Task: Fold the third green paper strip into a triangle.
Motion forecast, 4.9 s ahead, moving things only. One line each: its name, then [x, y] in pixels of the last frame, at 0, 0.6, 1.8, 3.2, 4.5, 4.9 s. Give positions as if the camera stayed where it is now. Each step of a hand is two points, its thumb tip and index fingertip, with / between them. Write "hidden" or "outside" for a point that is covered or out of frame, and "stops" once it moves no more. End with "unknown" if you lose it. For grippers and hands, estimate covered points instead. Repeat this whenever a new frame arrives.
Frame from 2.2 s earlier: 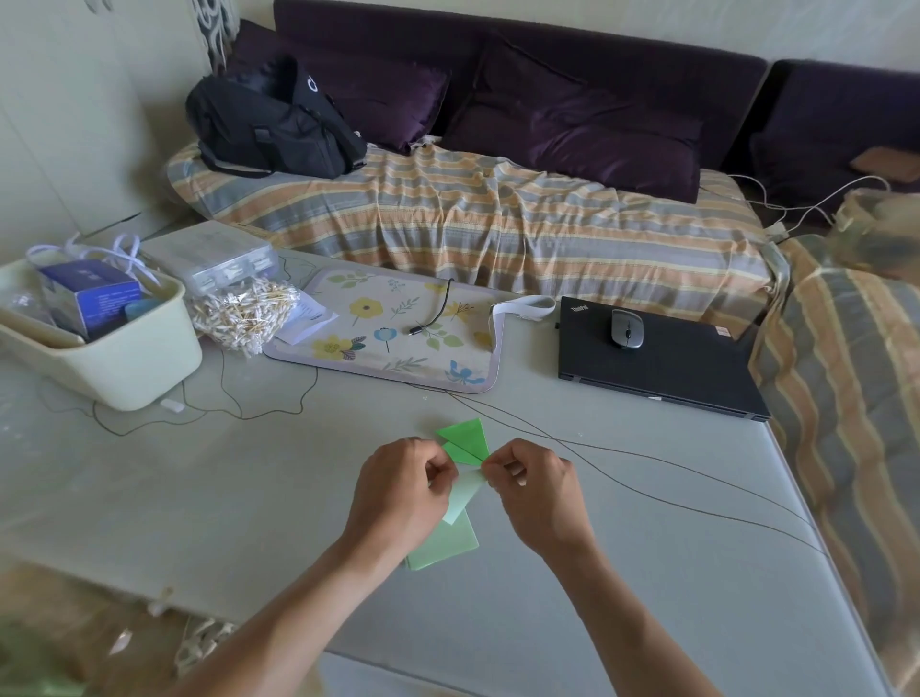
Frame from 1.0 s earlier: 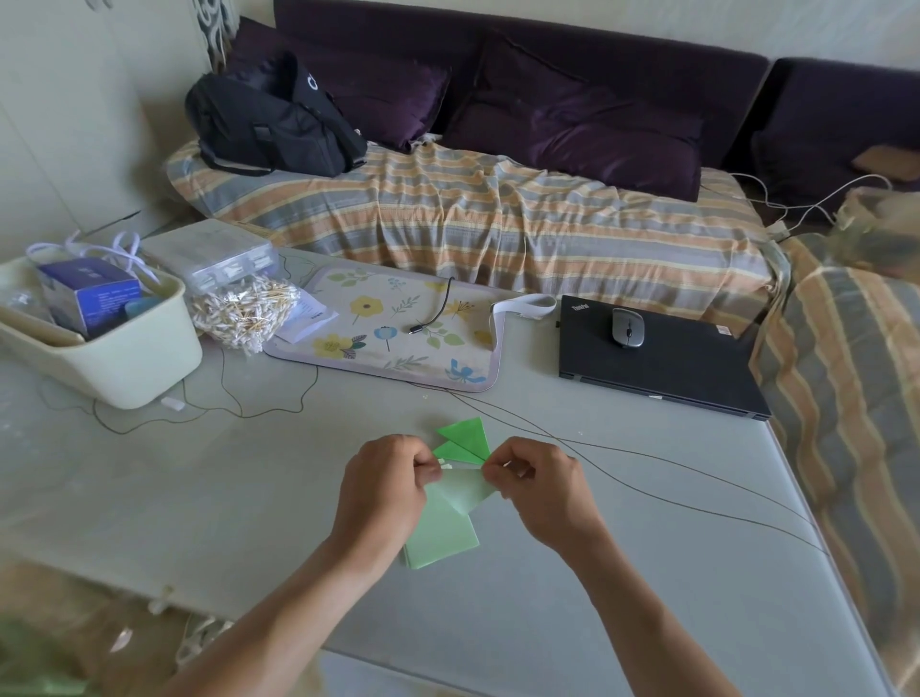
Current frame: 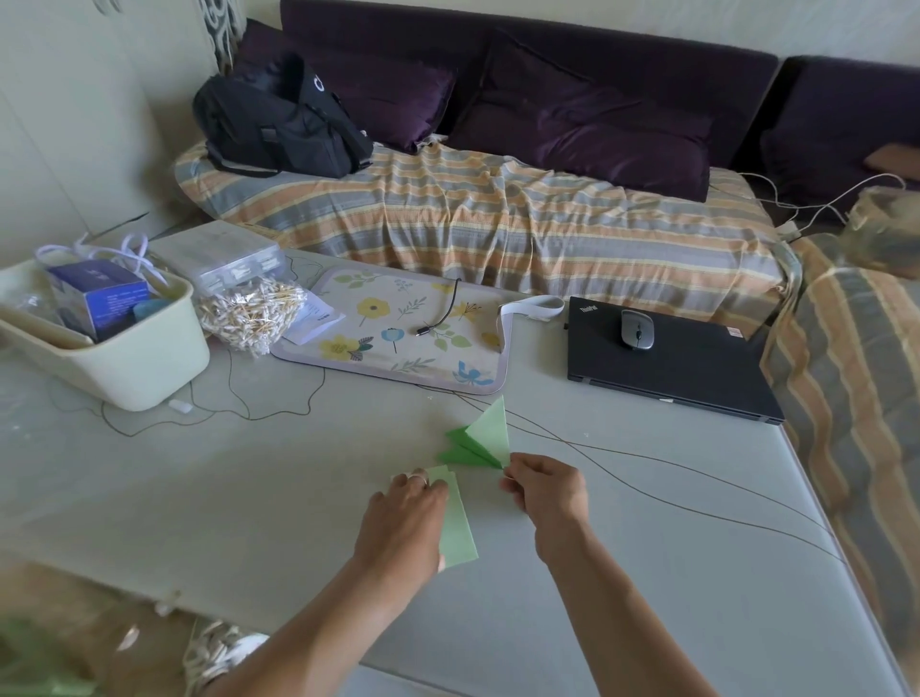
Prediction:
light green paper strip: [454, 525] [454, 525] [445, 527] [455, 502] [450, 516] [443, 538]
left hand: [433, 548]/[437, 493] [440, 578]/[439, 503] [437, 567]/[420, 493] [424, 465]/[420, 481] [442, 436]/[440, 469] [445, 472]/[443, 479]
right hand: [513, 471]/[507, 464] [484, 492]/[471, 485] [452, 533]/[457, 499] [473, 479]/[480, 488] [465, 485]/[472, 479] [484, 490]/[460, 467]

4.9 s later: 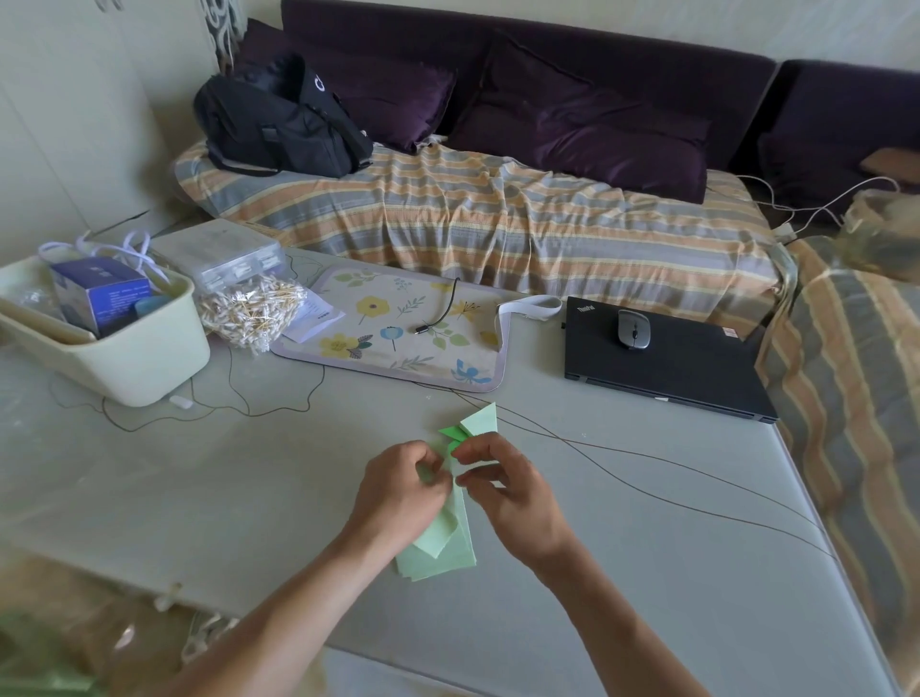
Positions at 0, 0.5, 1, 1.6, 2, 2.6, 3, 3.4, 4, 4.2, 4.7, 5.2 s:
light green paper strip: [440, 527] [451, 481] [452, 498] [453, 492] [480, 497] [470, 508] [469, 508] [472, 506] [469, 509] [461, 516] stops
left hand: [443, 467]/[440, 474] [459, 477]/[444, 478] [455, 476]/[450, 466] [451, 465]/[458, 458] [461, 477]/[468, 464] [460, 458]/[458, 457] [461, 461]/[459, 459] [461, 461]/[462, 465] [459, 456]/[461, 459] [459, 453]/[461, 452] [460, 445]/[459, 450] [458, 441]/[457, 452]
right hand: [480, 485]/[457, 462] [470, 485]/[473, 489] [475, 481]/[480, 486] [471, 466]/[488, 455] [474, 468]/[469, 475] [458, 485]/[449, 495] [461, 490]/[444, 492] [463, 483]/[466, 500] [461, 490]/[454, 499] [455, 496]/[439, 496] [452, 486]/[443, 496] [448, 483]/[445, 496]

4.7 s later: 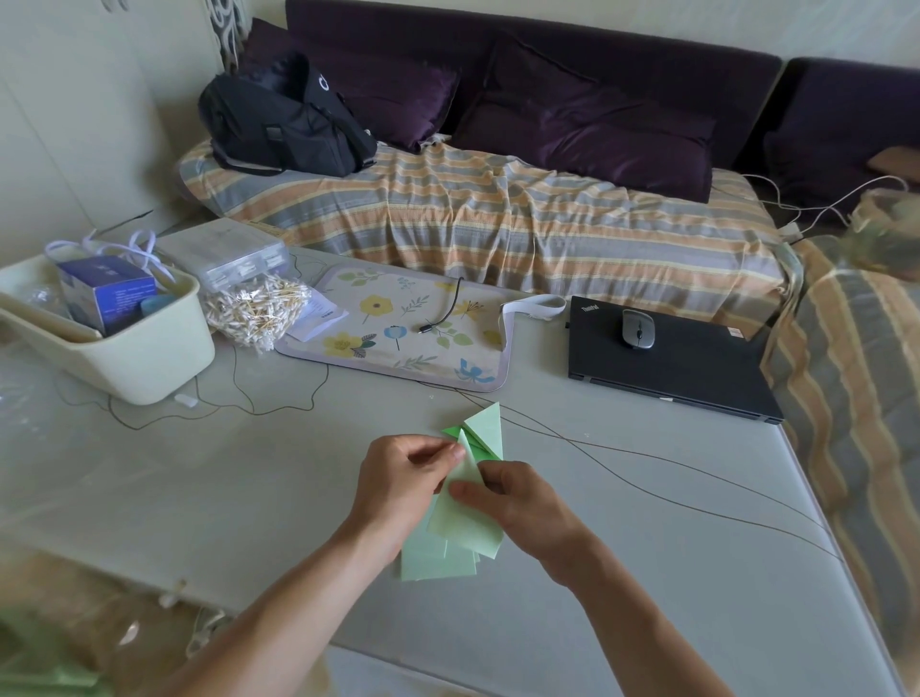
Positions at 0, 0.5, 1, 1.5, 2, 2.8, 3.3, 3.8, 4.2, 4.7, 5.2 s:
light green paper strip: [464, 510] [464, 510] [463, 509] [484, 493] [484, 493] [489, 507] [487, 495] [489, 496] [488, 489] [481, 475] [475, 464]
left hand: [464, 445]/[463, 449] [462, 440]/[461, 451] [457, 433]/[455, 447] [468, 457]/[474, 453] [468, 459]/[473, 451] [478, 474]/[488, 472] [474, 467]/[483, 462] [474, 465]/[483, 462] [469, 458]/[473, 455] [458, 449]/[463, 444] [451, 443]/[456, 439]
right hand: [456, 486]/[446, 496] [452, 483]/[448, 495] [449, 486]/[455, 499] [473, 459]/[482, 482] [473, 458]/[483, 483] [511, 438]/[497, 457] [506, 435]/[490, 454] [504, 438]/[494, 455] [496, 445]/[492, 461] [491, 449]/[489, 467] [488, 450]/[487, 470]

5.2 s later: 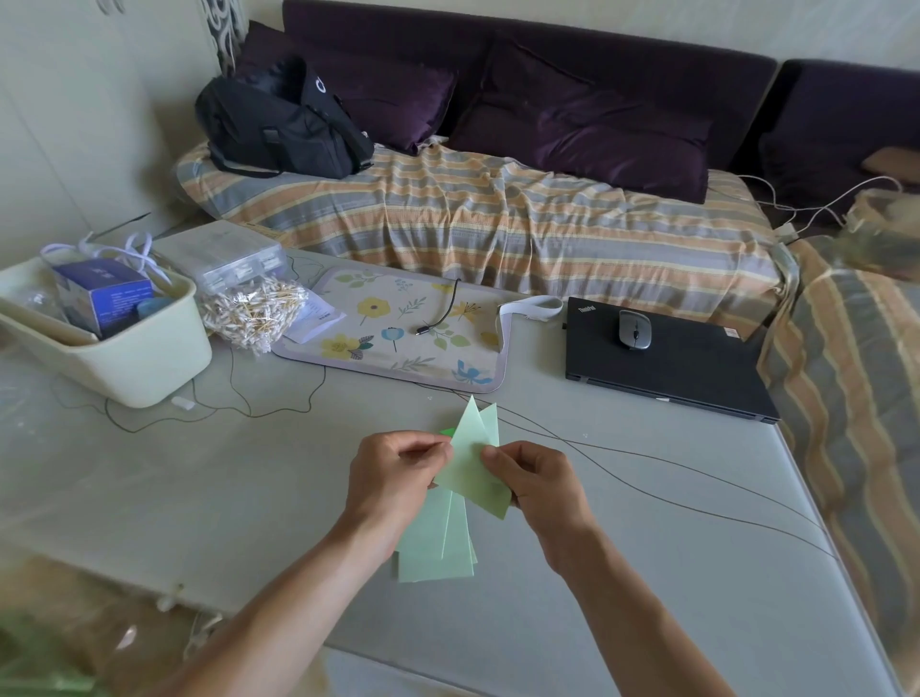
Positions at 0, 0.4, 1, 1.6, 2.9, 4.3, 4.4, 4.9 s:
light green paper strip: [471, 466] [465, 459] [460, 457] [471, 509] [450, 487] [463, 486] [468, 483] [471, 464]
left hand: [448, 444]/[452, 440] [438, 438]/[443, 433] [434, 444]/[440, 443] [463, 455]/[466, 461] [423, 421]/[424, 426] [443, 460]/[445, 463] [439, 465]/[444, 469] [428, 452]/[435, 457]
right hand: [484, 451]/[484, 472] [486, 451]/[483, 473] [486, 460]/[483, 475] [470, 463]/[471, 477] [473, 471]/[475, 491] [467, 488]/[473, 482] [475, 480]/[479, 466] [489, 467]/[485, 453]

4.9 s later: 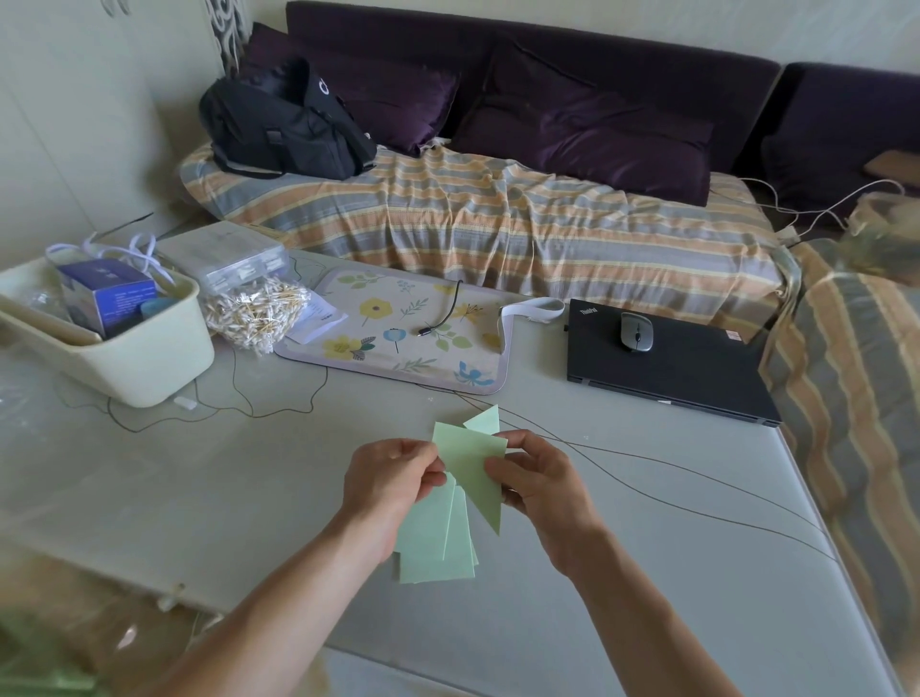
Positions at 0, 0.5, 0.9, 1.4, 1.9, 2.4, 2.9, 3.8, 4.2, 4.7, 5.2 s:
light green paper strip: [473, 466] [474, 475] [485, 481] [475, 483] [481, 501] [483, 514] [461, 493] [478, 497] [479, 506] stops
left hand: [430, 454]/[437, 458] [442, 455]/[448, 454] [434, 430]/[452, 449] [455, 459]/[458, 455] [459, 456]/[461, 457] [460, 456]/[466, 459] [434, 437]/[445, 441] [459, 453]/[461, 454] [468, 456]/[468, 459] [465, 454]/[461, 472] [472, 464]/[469, 479]
right hand: [491, 469]/[487, 454] [493, 469]/[471, 452] [502, 465]/[473, 454] [506, 459]/[478, 446] [478, 463]/[474, 477] [470, 461]/[469, 481] [475, 467]/[472, 477] [480, 461]/[478, 469] [476, 465]/[475, 476] [469, 472]/[473, 484] [476, 463]/[476, 470]

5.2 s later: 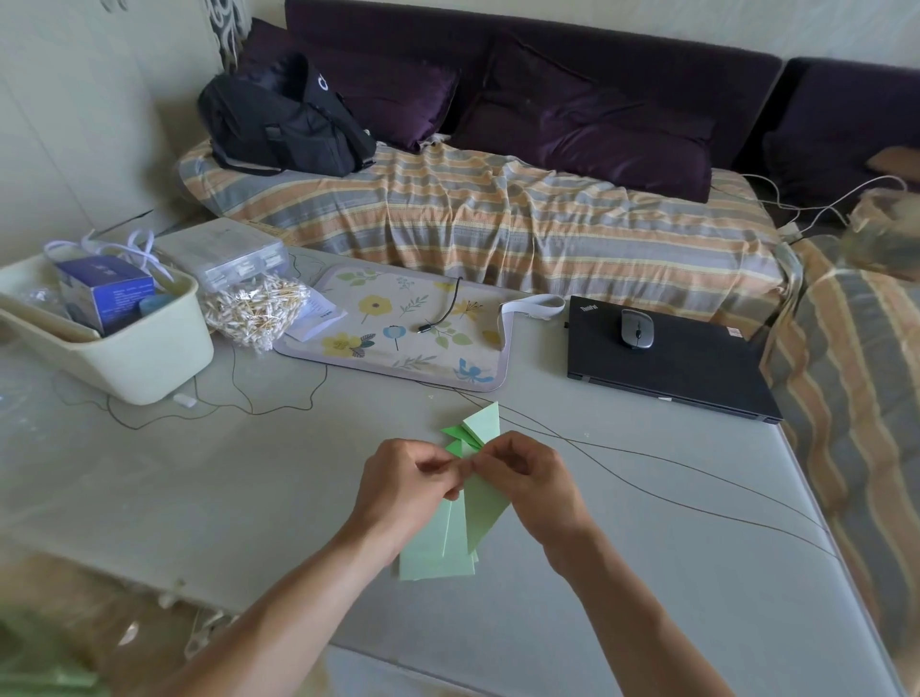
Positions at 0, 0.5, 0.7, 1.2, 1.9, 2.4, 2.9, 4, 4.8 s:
light green paper strip: [482, 506] [471, 487] [470, 482] [476, 481] [463, 484] [470, 487] [478, 494] [477, 513] [481, 505]
left hand: [472, 461]/[468, 476] [458, 447]/[458, 462] [450, 447]/[461, 450] [442, 442]/[452, 442] [457, 450]/[458, 443] [471, 450]/[468, 448] [481, 453]/[472, 446] [444, 453]/[458, 456] [456, 463]/[460, 458]
right hand: [476, 460]/[476, 467] [482, 459]/[483, 471] [484, 457]/[483, 469] [485, 453]/[483, 462] [480, 440]/[471, 456] [482, 455]/[474, 460] [484, 457]/[473, 459] [464, 469]/[457, 466] [474, 451]/[472, 465]

